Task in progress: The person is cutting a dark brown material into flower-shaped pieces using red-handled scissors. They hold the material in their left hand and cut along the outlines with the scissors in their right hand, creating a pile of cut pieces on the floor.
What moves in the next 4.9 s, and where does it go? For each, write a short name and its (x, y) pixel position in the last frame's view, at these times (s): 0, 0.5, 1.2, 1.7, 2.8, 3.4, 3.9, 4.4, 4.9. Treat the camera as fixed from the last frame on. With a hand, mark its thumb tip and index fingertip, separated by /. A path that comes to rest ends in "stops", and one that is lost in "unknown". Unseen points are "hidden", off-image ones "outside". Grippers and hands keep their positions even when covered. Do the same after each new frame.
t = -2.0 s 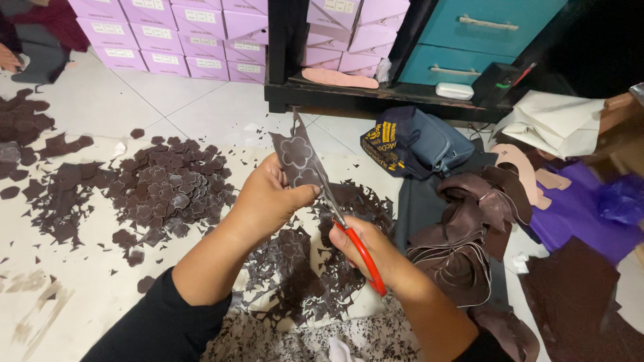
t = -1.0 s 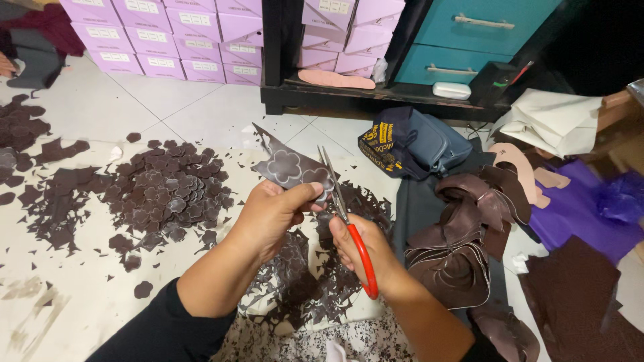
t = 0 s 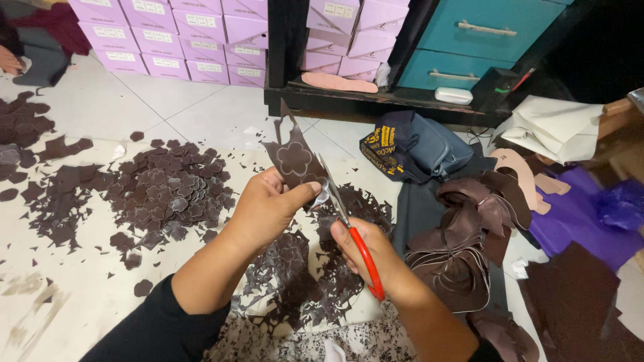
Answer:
brown material with flower outlines: (299, 166) (298, 163) (307, 163) (319, 158) (317, 157) (319, 159) (328, 169) (330, 168) (325, 163)
left hand: (315, 188)/(318, 177) (311, 182)/(316, 177) (315, 187)/(320, 183) (322, 183)/(329, 184) (317, 183)/(324, 184) (310, 183)/(314, 188) (320, 194)/(323, 200) (321, 189)/(322, 191) (325, 185)/(323, 189)

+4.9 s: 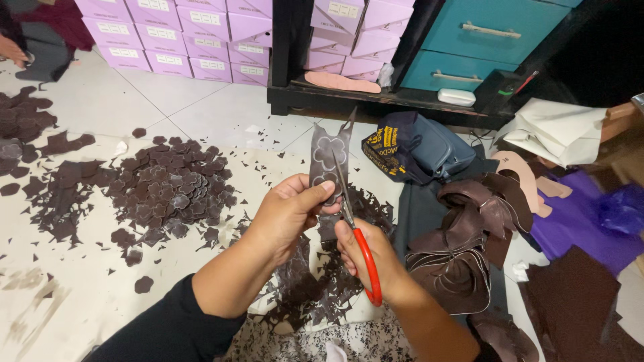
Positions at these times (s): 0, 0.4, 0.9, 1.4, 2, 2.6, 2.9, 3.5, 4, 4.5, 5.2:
brown material with flower outlines: (329, 163) (329, 160) (333, 165) (330, 170) (339, 164) (344, 174) (342, 174) (334, 181) stops

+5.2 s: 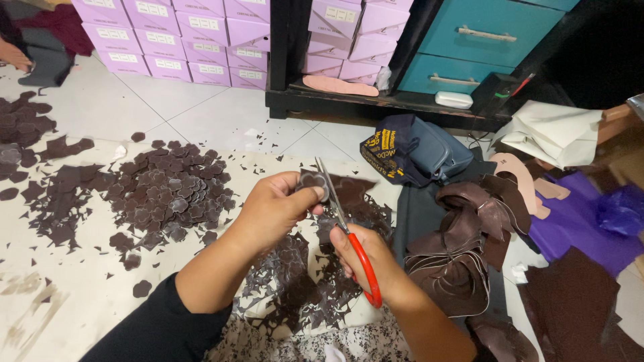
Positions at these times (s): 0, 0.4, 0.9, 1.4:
brown material with flower outlines: (330, 188) (331, 187) (319, 179) (322, 186)
left hand: (320, 192)/(326, 194) (323, 192)/(328, 194) (314, 177)/(312, 186) (322, 186)/(320, 195)

